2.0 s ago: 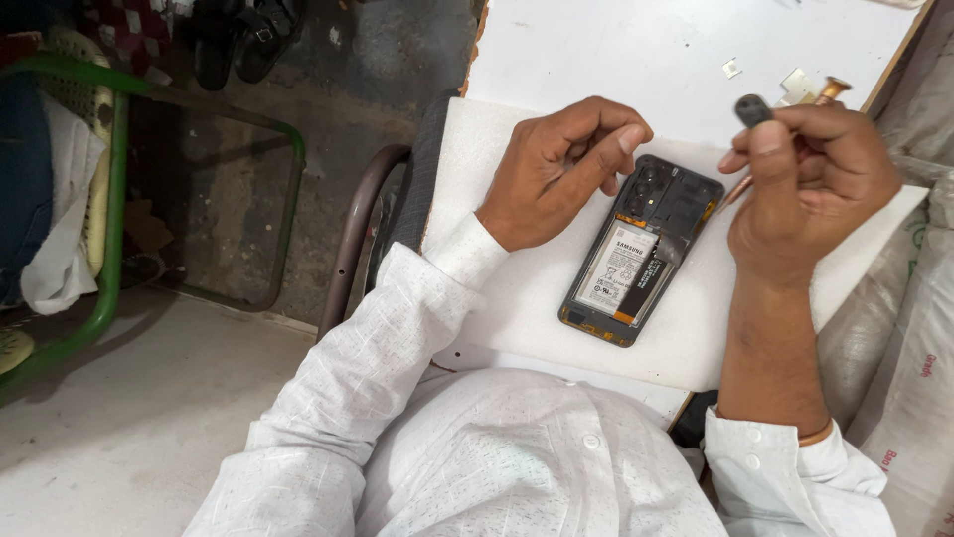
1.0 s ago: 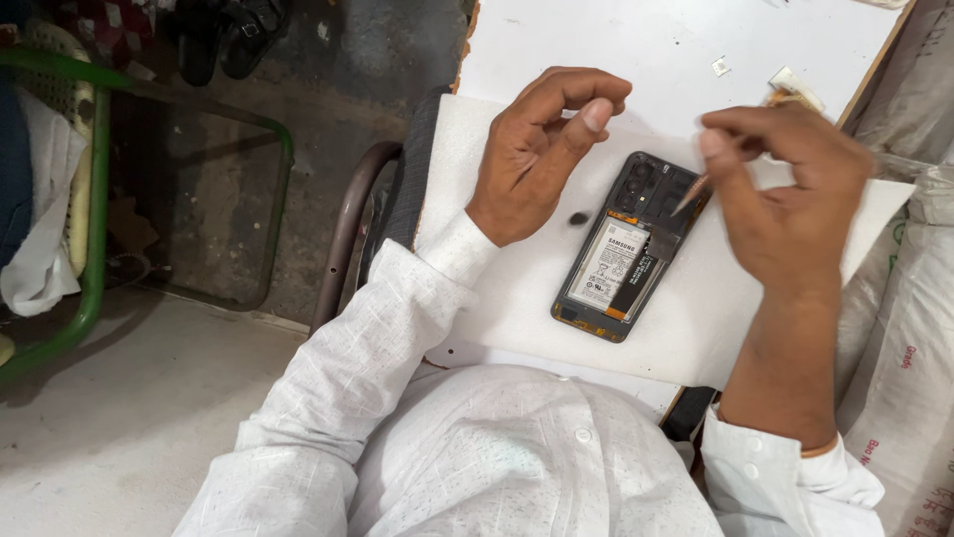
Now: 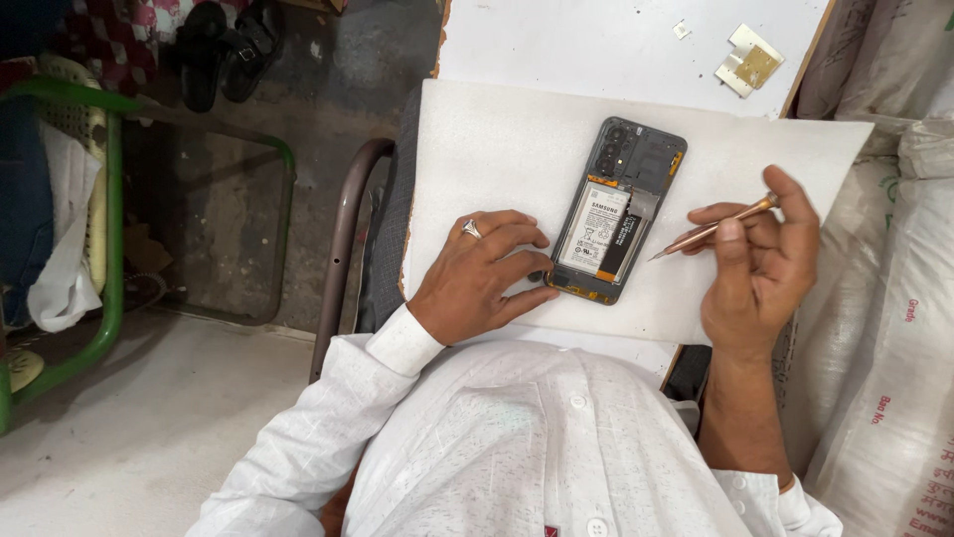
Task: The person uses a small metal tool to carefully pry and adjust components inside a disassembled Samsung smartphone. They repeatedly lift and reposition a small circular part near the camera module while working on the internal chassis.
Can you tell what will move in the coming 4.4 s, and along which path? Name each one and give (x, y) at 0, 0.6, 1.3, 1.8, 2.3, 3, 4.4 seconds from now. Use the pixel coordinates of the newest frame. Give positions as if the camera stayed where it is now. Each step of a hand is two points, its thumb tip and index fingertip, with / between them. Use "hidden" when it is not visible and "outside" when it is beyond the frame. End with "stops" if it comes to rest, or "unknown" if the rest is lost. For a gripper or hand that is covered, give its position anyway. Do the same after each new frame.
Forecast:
copper precision screwdriver: (715, 230) (678, 241) (693, 231) (684, 234) (658, 246) (648, 250) (648, 256)
left hand: (550, 299)/(543, 271) (574, 278)/(572, 217) (593, 266)/(587, 204) (596, 266)/(591, 205) (593, 266)/(587, 208) (585, 269)/(579, 210) (584, 273)/(575, 218)
right hand: (731, 222)/(765, 183) (659, 248)/(723, 203) (676, 235)/(747, 193) (672, 234)/(740, 195) (630, 241)/(684, 223) (621, 246)/(653, 226) (612, 250)/(652, 238)

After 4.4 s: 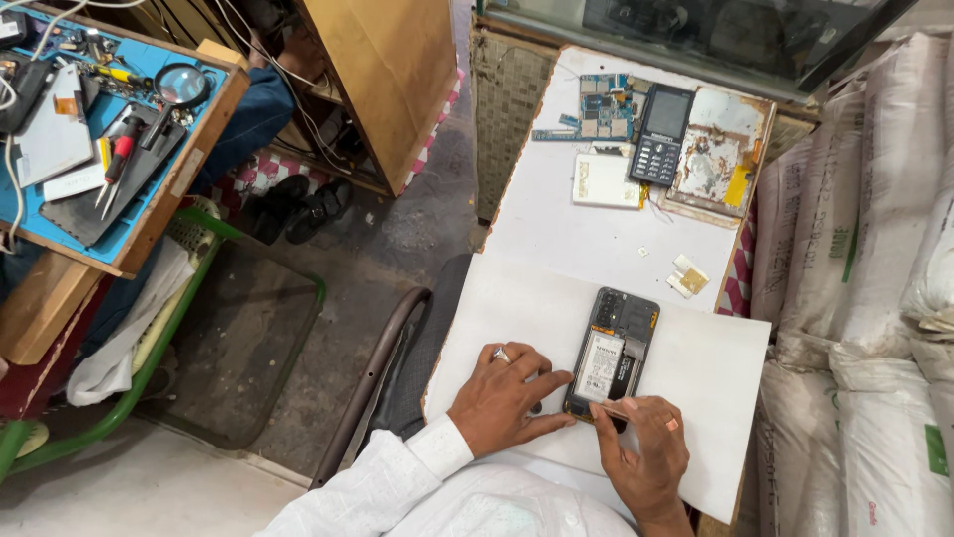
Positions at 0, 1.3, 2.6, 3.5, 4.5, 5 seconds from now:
right hand: (596, 409)/(627, 398) (593, 411)/(630, 399) (596, 407)/(632, 401) (593, 411)/(631, 402) (602, 410)/(646, 394) (623, 415)/(662, 384)

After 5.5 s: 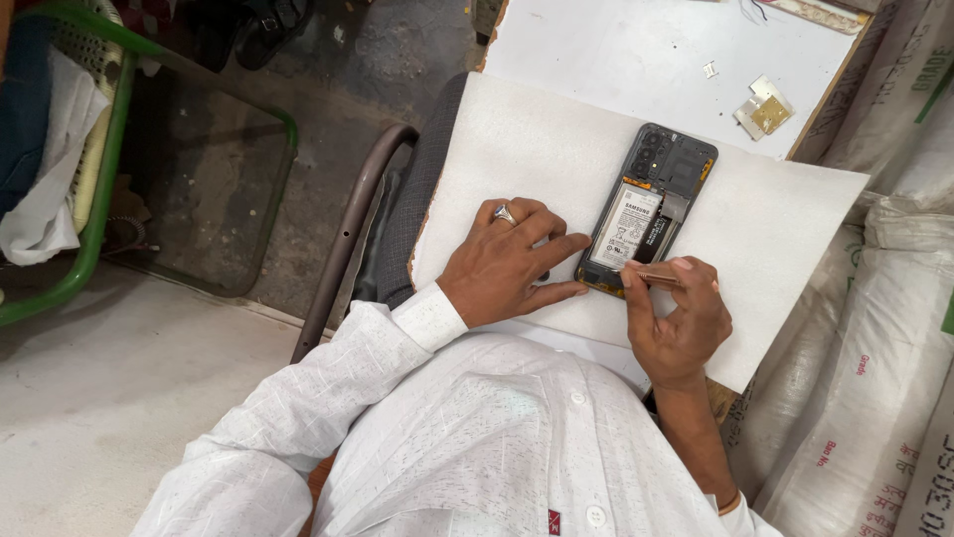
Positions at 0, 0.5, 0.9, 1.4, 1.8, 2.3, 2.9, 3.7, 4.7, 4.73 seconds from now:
copper precision screwdriver: (663, 279) (648, 281) (653, 270) (644, 276) (643, 269) hidden hidden (708, 261) (714, 284) (717, 282)
left hand: (582, 293)/(582, 242) (584, 294)/(585, 245) (582, 292)/(582, 243) (581, 293)/(579, 243) (578, 292)/(578, 242) (579, 293)/(578, 242) (572, 296)/(573, 245) (576, 297)/(575, 245) (570, 273)/(583, 221) (570, 275)/(582, 222)
right hand: (630, 271)/(675, 257) (621, 277)/(665, 254) (618, 264)/(657, 258) (615, 271)/(646, 267) (616, 260)/(658, 228) (720, 335)/(779, 345) (782, 350)/(908, 327) (676, 264)/(761, 229) (698, 297)/(775, 273) (701, 297)/(778, 273)

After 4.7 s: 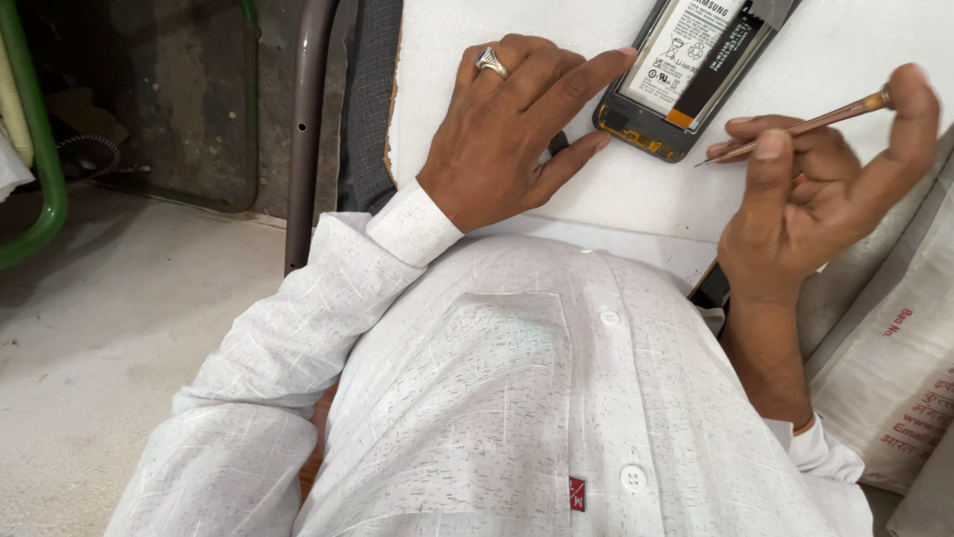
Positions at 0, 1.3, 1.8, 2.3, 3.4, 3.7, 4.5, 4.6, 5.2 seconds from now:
opened Samsung smartphone: (705, 31) (705, 31) outside (678, 68) (647, 93) stops
copper precision screwdriver: (797, 128) (783, 128) (784, 133) (816, 120) (871, 38) (874, 42) (853, 58) (852, 62) (856, 55)
small dark oval part: (559, 143) (549, 102) hidden hidden hidden (502, 80) (577, 31) (586, 35) (586, 35)
left hand: (598, 142)/(613, 63) (556, 125)/(548, 82) (694, 168)/outside (589, 182)/(629, 40) (543, 61)/(544, 38) (519, 112)/(504, 70) (583, 66)/(584, 0) (589, 88)/(587, 12) (564, 212)/(573, 109)
right hand: (772, 152)/(894, 104) (762, 135)/(877, 88) (775, 126)/(876, 92) (810, 119)/(915, 81) (845, 49)/outside (840, 55)/outside (826, 55)/outside (822, 64)/outside (828, 56)/outside

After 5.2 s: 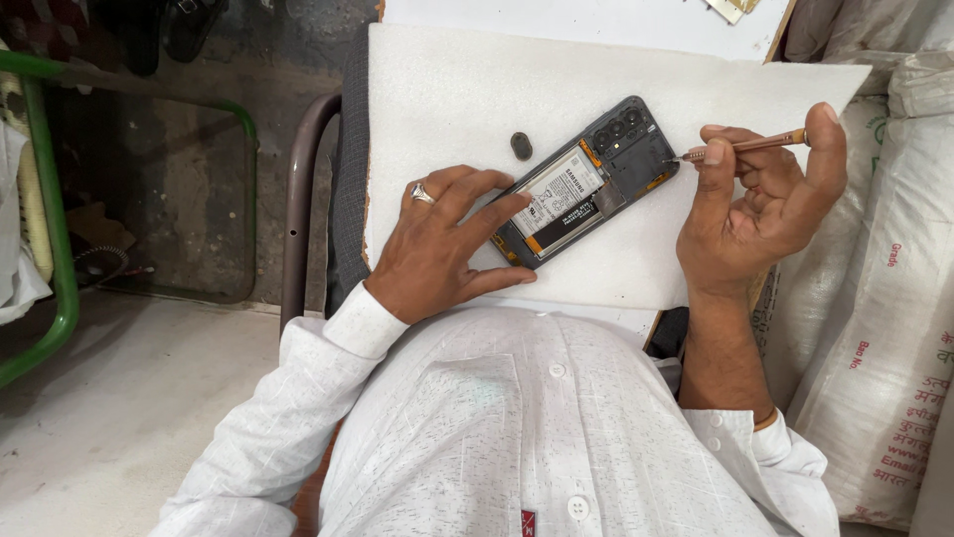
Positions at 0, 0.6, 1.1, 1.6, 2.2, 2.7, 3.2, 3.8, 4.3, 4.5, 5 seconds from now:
copper precision screwdriver: (741, 146) (728, 149) (729, 145) (729, 146) (733, 145) (739, 86) (725, 91) (684, 119) (685, 105) (691, 93) (653, 102)
left hand: (530, 286)/(525, 201) (524, 290)/(524, 207) (526, 288)/(524, 206) (528, 291)/(527, 205) (529, 289)/(528, 202) (529, 290)/(528, 204) (531, 289)/(532, 201) (530, 280)/(531, 196) (539, 268)/(538, 182) (541, 265)/(540, 179) (519, 266)/(508, 183)
right hand: (722, 146)/(818, 124) (700, 152)/(791, 122) (686, 149)/(777, 108) (691, 155)/(793, 115) (689, 151)/(791, 118) (696, 92)/(814, 44) (684, 105)/(795, 48) (665, 123)/(725, 90) (661, 115)/(725, 74) (663, 93)/(732, 48) (635, 110)/(684, 75)

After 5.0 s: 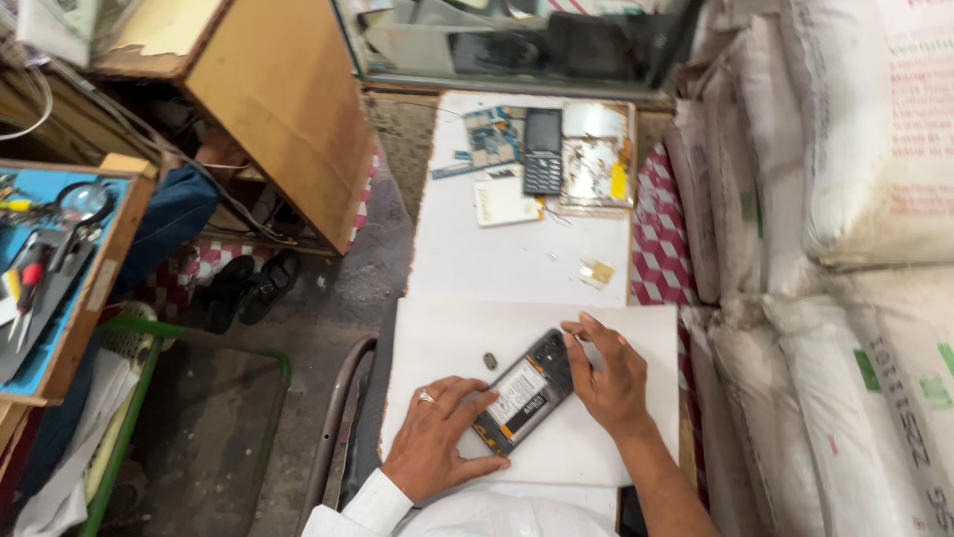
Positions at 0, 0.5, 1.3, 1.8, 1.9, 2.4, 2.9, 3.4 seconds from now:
opened Samsung smartphone: (526, 391) (526, 391) (526, 391) (533, 390) (532, 384) (541, 370) stops
copper precision screwdriver: (575, 331) (574, 329) (592, 328) (569, 313) (560, 308) (573, 282) (586, 277) (589, 277)
left hand: (505, 468)/(490, 396) (500, 472)/(486, 394) (515, 477)/(501, 395) (545, 485)/(509, 379) (551, 482)/(514, 367) (561, 463)/(527, 355) (559, 465)/(536, 364) (554, 435)/(536, 364)
right hand: (568, 337)/(586, 314) (557, 333)/(586, 306) (582, 333)/(609, 307) (555, 312)/(573, 290) (548, 307)/(562, 285) (561, 285)/(591, 250) (573, 277)/(608, 236) (575, 277)/(611, 235)

